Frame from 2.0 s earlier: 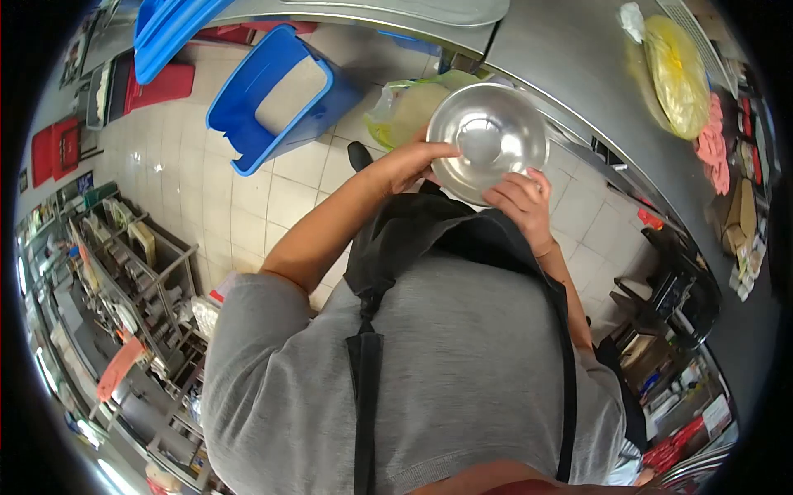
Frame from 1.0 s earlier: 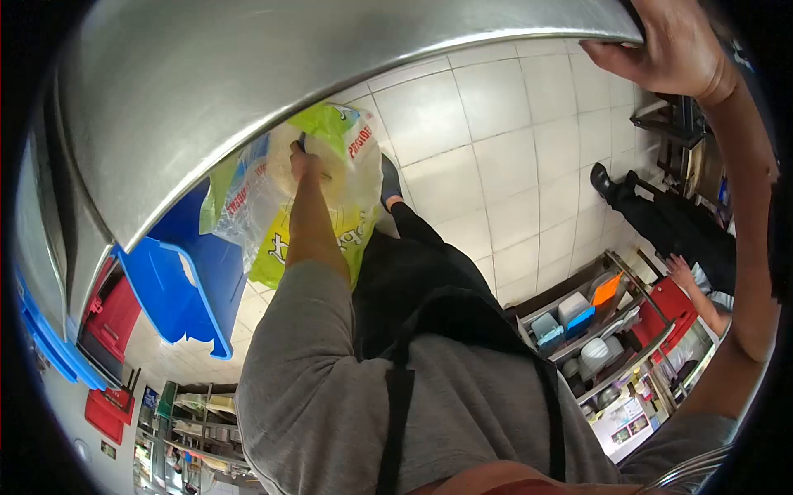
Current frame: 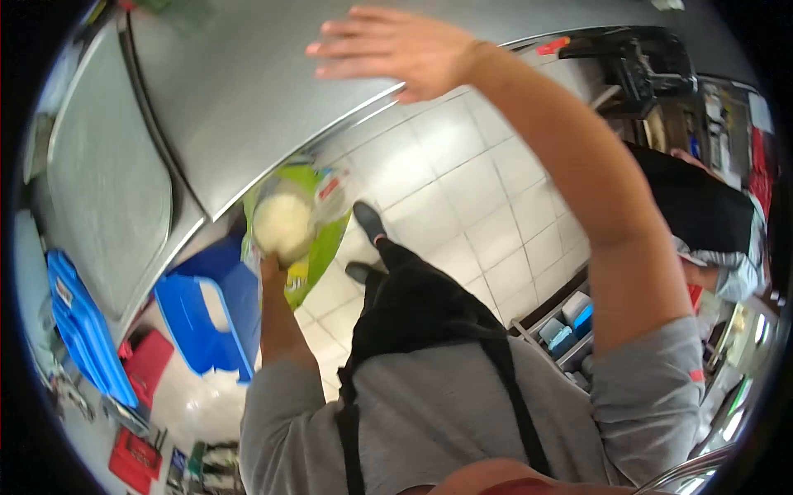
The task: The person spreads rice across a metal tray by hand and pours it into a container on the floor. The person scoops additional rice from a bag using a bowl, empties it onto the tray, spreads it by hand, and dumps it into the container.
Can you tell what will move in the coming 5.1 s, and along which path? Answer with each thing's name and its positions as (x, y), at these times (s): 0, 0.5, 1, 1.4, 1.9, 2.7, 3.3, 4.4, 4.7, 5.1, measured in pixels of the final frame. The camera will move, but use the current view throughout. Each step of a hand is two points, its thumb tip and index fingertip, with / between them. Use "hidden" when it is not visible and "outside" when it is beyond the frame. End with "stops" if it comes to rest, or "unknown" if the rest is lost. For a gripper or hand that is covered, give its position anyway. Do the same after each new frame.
stainless steel bowl: (284, 223) (275, 238) (271, 250) (257, 286) (129, 352) (32, 222) (41, 237) (42, 222) stops
left hand: (274, 249)/(274, 242) (275, 267)/(270, 255) (269, 276)/(259, 261) (261, 320)/(248, 295) (144, 391)/(142, 368) unknown

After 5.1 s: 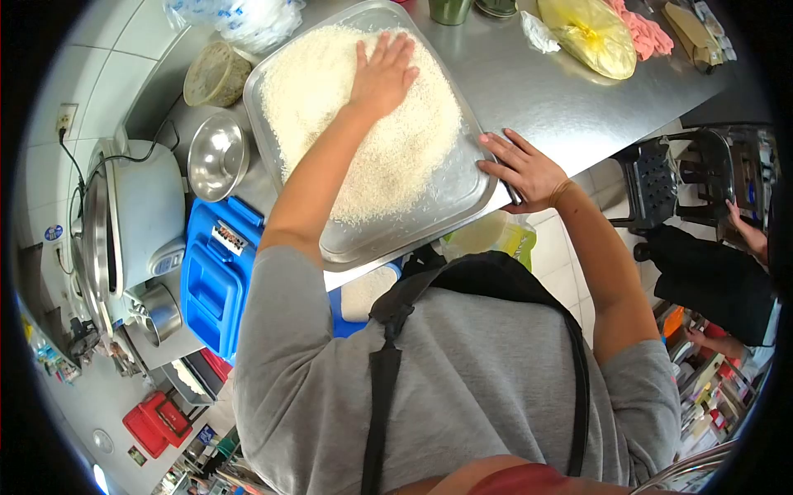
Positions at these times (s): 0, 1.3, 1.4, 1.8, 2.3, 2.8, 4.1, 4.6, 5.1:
left hand: (417, 69)/(412, 40) (348, 200)/(347, 175) (341, 184)/(330, 158) (409, 200)/(401, 174) (366, 212)/(351, 181) (397, 130)/(395, 99) (321, 74)/(295, 60) (431, 164)/(428, 126) (372, 191)/(349, 159)

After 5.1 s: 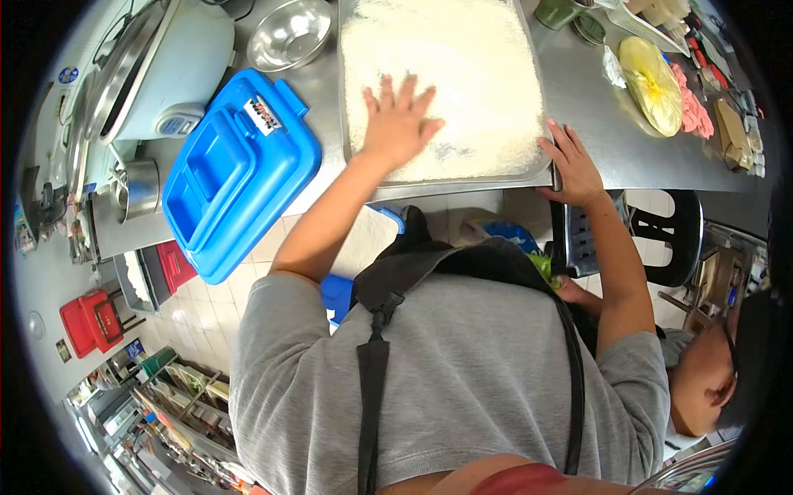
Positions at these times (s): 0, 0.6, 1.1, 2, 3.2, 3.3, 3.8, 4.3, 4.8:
rectangular metal tray: (444, 80) (440, 84) (447, 95) (472, 209) (374, 275) (375, 276) (384, 288) (388, 269) (438, 136)
left hand: (438, 121)/(428, 86) (350, 135)/(335, 114) (366, 168)/(348, 150) (403, 308)/(396, 293) (342, 344)/(350, 346) (340, 342)/(347, 344) (347, 361)/(351, 357) (389, 376)/(388, 369) (351, 243)/(353, 227)
right hand: (544, 188)/(540, 140) (544, 188)/(544, 134) (562, 171)/(562, 150) (573, 252)/(558, 245) (404, 231)/(407, 235) (394, 228)/(401, 232) (414, 250)/(418, 247) (500, 318)/(503, 305) (567, 229)/(593, 197)

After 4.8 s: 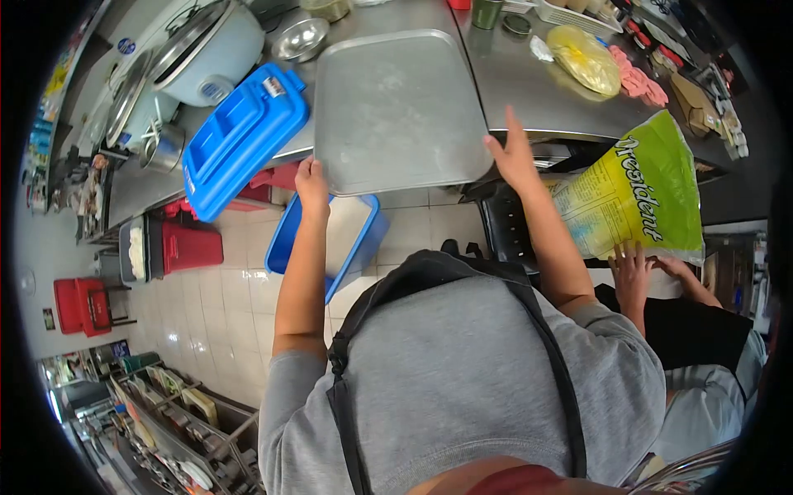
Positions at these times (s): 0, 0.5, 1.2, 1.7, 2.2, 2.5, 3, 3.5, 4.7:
stainless steel bowl: (301, 40) (301, 40) (293, 42) (580, 14) (592, 111) (590, 159) (582, 219) (607, 189) (626, 179)
rectangular metal tray: (399, 111) (414, 65) stops
green and yellow plastic rice bag: (626, 198) (626, 198) (623, 175) (650, 193) (651, 200) (632, 193) (634, 195) (640, 180) (624, 184)
left hand: (317, 159)/(321, 154) (291, 100)/(285, 86) (263, 63)/(260, 63) outside (640, 216)/(638, 220) (605, 199)/(614, 207) (583, 215)/(591, 206) (605, 164)/(600, 166) (616, 161)/(615, 166)
right hand: (488, 135)/(505, 107) (660, 181)/(688, 178) (618, 191)/(630, 190) (655, 221)/(660, 213) (672, 208)/(683, 205) (665, 229)/(673, 225) (669, 225)/(677, 212) (673, 220)/(677, 215) (606, 180)/(601, 169)

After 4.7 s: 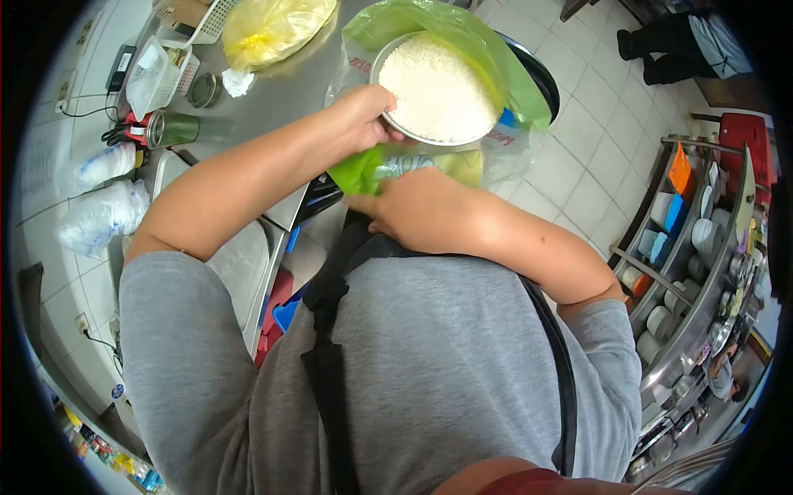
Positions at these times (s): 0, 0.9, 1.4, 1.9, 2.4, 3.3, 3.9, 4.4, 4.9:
stainless steel bowl: (437, 89) (385, 122) (390, 118) (199, 166) (182, 272) (132, 272) (424, 118) hidden hidden
green and yellow plastic rice bag: (436, 109) (412, 124) (444, 113) (410, 104) (383, 129) (410, 122) (455, 87) (418, 102) (418, 102)
left hand: (396, 107)/(406, 102) (347, 152)/(357, 142) (335, 155)/(355, 138) (183, 230)/(200, 202) (186, 302)/(184, 287) (148, 295)/(131, 293) (403, 91)/(403, 56) (243, 280)/(236, 271) (243, 303)/(238, 298)
right hand: (381, 222)/(373, 195) (518, 190)/(481, 167) (545, 97)/(519, 69) (562, 82)/(556, 39) (395, 199)/(357, 150) (419, 208)/(398, 182) (433, 210)/(424, 208) (287, 245)/(262, 250) (302, 215)/(252, 235)

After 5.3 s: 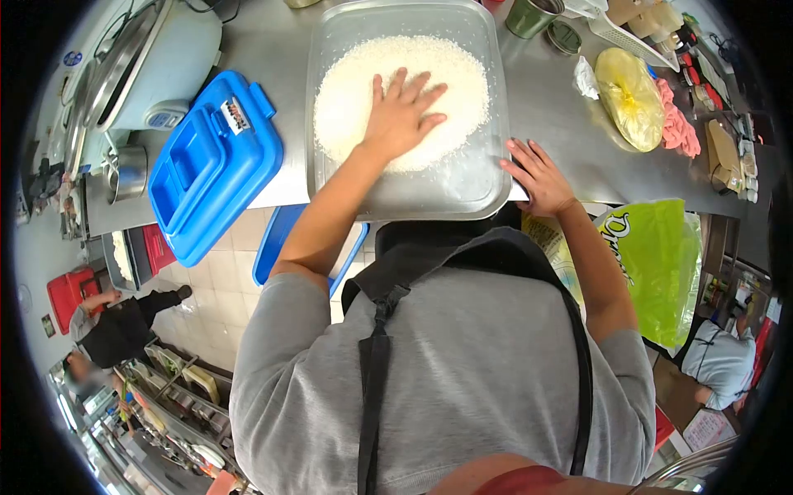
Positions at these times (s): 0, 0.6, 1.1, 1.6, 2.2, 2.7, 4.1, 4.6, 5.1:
left hand: (443, 117)/(442, 88) (478, 178)/(488, 145) (462, 65)/(466, 41) (409, 65)/(406, 42) (387, 73)/(381, 48) (474, 154)/(480, 128) (407, 140)/(402, 113) (412, 218)/(415, 194) (337, 196)/(338, 185)

